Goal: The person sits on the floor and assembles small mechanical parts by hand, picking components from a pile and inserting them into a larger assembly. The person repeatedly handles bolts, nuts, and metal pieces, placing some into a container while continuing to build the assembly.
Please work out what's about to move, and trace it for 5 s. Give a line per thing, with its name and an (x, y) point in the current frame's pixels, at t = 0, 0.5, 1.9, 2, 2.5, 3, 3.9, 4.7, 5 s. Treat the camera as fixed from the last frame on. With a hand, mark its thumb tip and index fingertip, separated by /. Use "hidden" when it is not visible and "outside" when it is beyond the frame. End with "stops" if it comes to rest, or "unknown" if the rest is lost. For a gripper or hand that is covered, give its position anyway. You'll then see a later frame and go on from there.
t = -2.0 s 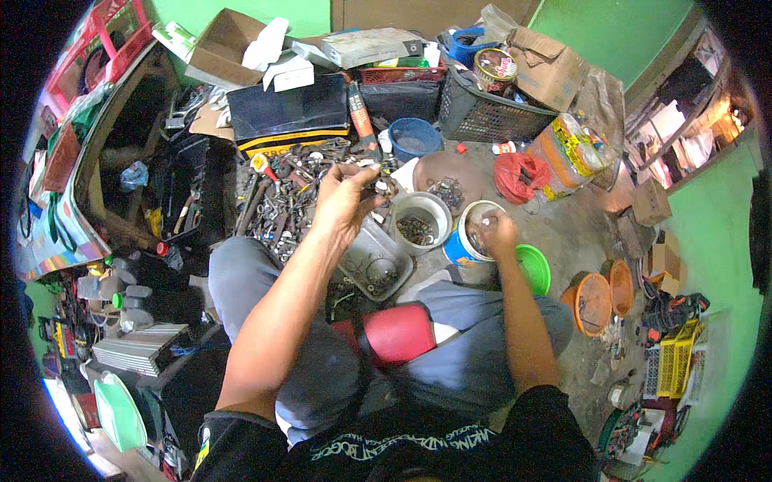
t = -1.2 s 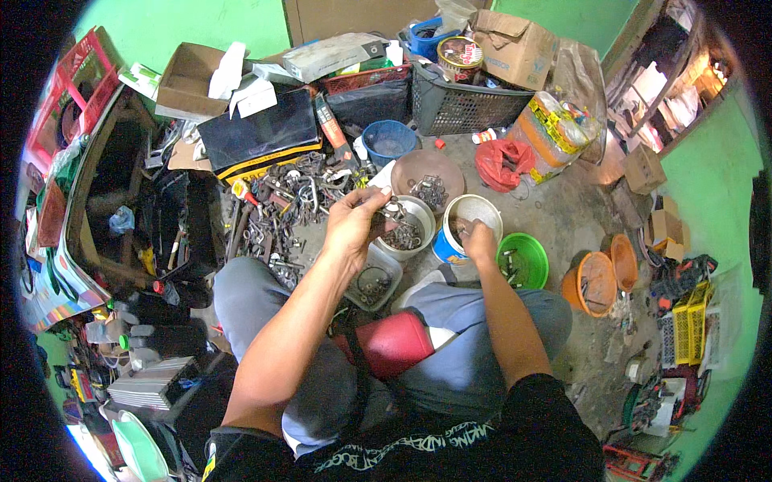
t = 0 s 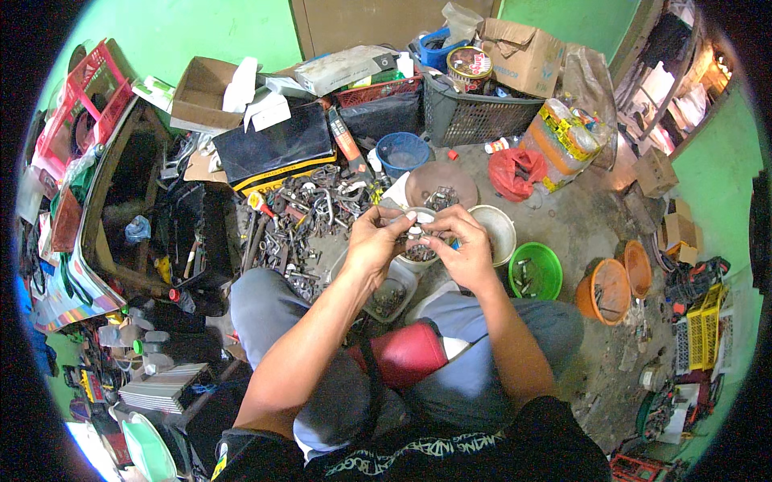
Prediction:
handful of nuts and small metal parts: (414, 233) (421, 231) (394, 243) (393, 243) (398, 238) (403, 227) (377, 230) (408, 244) (410, 235)
left hand: (411, 213)/(403, 217) (418, 213)/(412, 215) (389, 223)/(383, 230) (390, 224)/(384, 231) (393, 219)/(387, 225) (399, 207)/(392, 212) (371, 215)/(366, 220) (407, 230)/(407, 225) (406, 220)/(406, 217)
right hand: (429, 239)/(429, 227) (443, 222)/(435, 224) (396, 257)/(407, 236) (400, 254)/(410, 238) (420, 237)/(414, 232) (424, 228)/(418, 223) (433, 230)/(435, 226) (414, 240)/(425, 235) (419, 240)/(427, 232)

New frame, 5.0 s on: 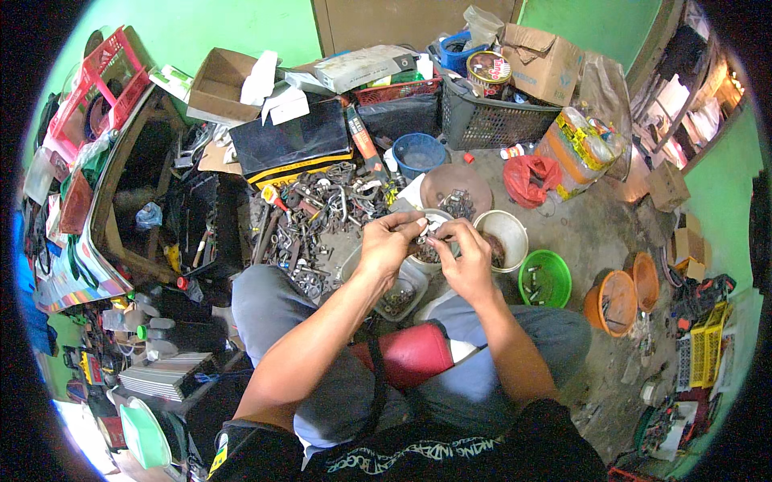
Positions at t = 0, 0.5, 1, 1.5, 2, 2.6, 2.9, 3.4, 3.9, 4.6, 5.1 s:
handful of nuts and small metal parts: (425, 235) (400, 212) (415, 226) (427, 235) (408, 222) (349, 244) (367, 250) (396, 250) (423, 217) (368, 149) (384, 165)
left hand: (422, 220)/(421, 217) (390, 200)/(396, 204) (407, 208)/(413, 220) (425, 218)/(428, 226) (391, 205)/(406, 214) (333, 224)/(351, 235) (358, 230)/(369, 241) (398, 259)/(399, 249) (408, 230)/(419, 213) (368, 156)/(379, 151) (388, 171)/(397, 158)
right hand: (434, 241)/(442, 233) (450, 227)/(461, 225) (430, 238)/(434, 217) (432, 238)/(439, 229) (430, 239)/(438, 231) (400, 284)/(400, 273) (399, 253)/(397, 237) (407, 254)/(407, 246) (446, 208)/(436, 206) (463, 158)/(459, 158) (445, 224)/(448, 220)

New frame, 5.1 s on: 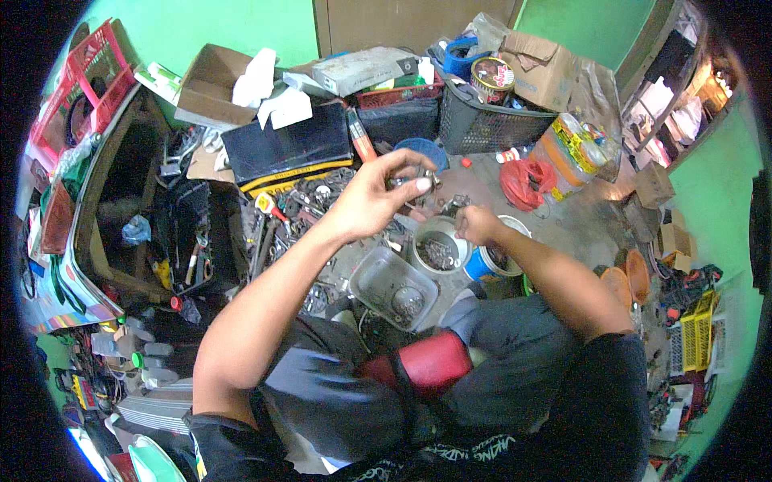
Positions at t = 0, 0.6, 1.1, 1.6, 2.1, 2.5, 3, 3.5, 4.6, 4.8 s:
handful of nuts and small metal parts: (422, 178) (415, 170) (426, 178) (411, 222) (422, 197) (426, 194) (427, 196) (420, 209) (415, 186) (419, 180)
left hand: (429, 185)/(434, 171) (420, 182)/(413, 160) (427, 186)/(421, 167) (414, 230)/(414, 211) (424, 206)/(424, 185) (430, 206)/(430, 181) (431, 210)/(433, 185) (425, 219)/(428, 197) (413, 166)/(408, 172) (414, 165)/(416, 172)
right hand: (456, 232)/(458, 228) (435, 171)/(429, 162) (441, 183)/(441, 178) (458, 192)/(456, 194) (461, 218)/(460, 210) (440, 196)/(442, 187) (441, 194)/(440, 194) (475, 189)/(470, 187) (436, 195)/(431, 174) (438, 187)/(434, 170)

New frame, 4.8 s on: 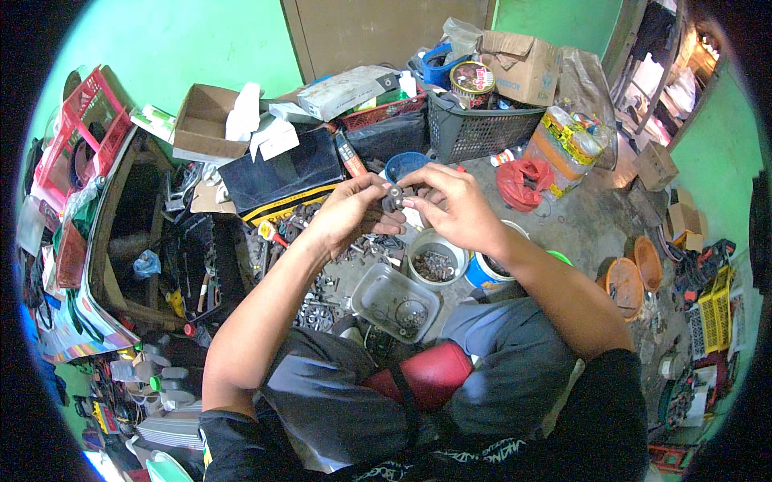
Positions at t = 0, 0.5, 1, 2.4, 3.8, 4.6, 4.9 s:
handful of nuts and small metal parts: (393, 198) (409, 191) (408, 191) (420, 200) (404, 193) (320, 213) hidden
left hand: (387, 184)/(393, 190) (401, 187)/(406, 193) (397, 176)/(404, 186) (406, 194)/(411, 194) (399, 186)/(401, 184) (307, 197)/(309, 203) (280, 234)/(289, 243)
right hand: (410, 204)/(404, 187) (416, 196)/(416, 180) (425, 183)/(432, 177) (423, 212)/(419, 190) (412, 202)/(413, 185) (321, 222)/(315, 201) (351, 245)/(351, 228)

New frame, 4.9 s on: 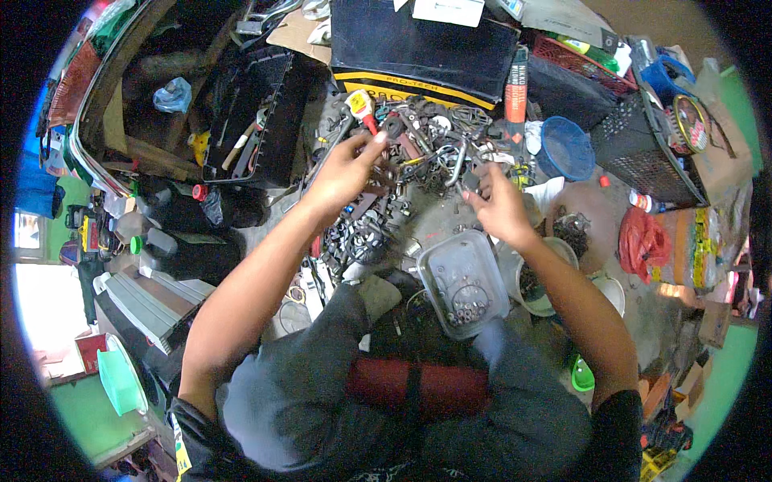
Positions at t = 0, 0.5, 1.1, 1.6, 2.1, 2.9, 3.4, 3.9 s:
long metal bolt: hidden hidden (388, 181) (388, 181) (423, 196) hidden hidden hidden
left hand: (388, 136)/(390, 148) (381, 207)/(372, 190) (385, 238)/(385, 216) (380, 223)/(379, 218) (372, 205)/(370, 202) (362, 197)/(364, 197) (374, 195)/(370, 192) (390, 212)/(388, 212)
right hand: (468, 195)/(480, 175) (425, 214)/(434, 201) (402, 202)/(410, 196) (399, 202)/(400, 200) (435, 193)/(422, 196) (396, 182)/(400, 173) (394, 199)/(400, 179) (416, 226)/(429, 217)

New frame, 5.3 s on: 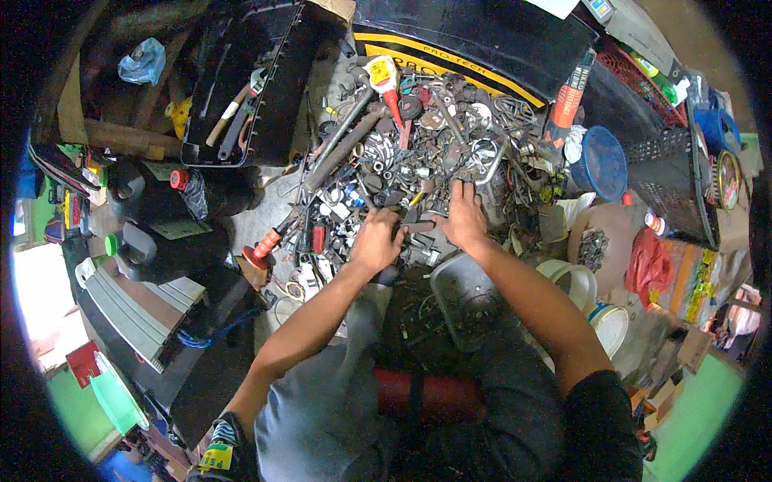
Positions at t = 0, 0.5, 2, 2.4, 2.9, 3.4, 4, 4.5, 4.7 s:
handful of bolts and scrap metal: hidden hidden (476, 268) (485, 254) (497, 246) (497, 250) (491, 250) (519, 243) (521, 240)
white and yellow wire piece: hidden hidden (464, 222) (413, 185) (406, 170) (398, 154) stops
small dark metal piece: hidden hidden hidden hidden hidden (460, 234) (443, 208) (377, 170) (369, 168)
left hand: (402, 229)/(396, 220) (401, 231)/(397, 221) (443, 188)/(452, 179) (378, 160)/(376, 151) (355, 166)/(354, 152) (463, 221)/(476, 215) (445, 198)/(448, 208) (366, 156)/(375, 156) (361, 156)/(370, 156)
right hand: (438, 218)/(455, 186) (450, 212)/(458, 185) (486, 293)/(485, 251) (488, 280)/(493, 233) (502, 274)/(514, 233) (517, 278)/(508, 240) (509, 275)/(497, 243) (528, 252)/(514, 240) (535, 248)/(513, 242)

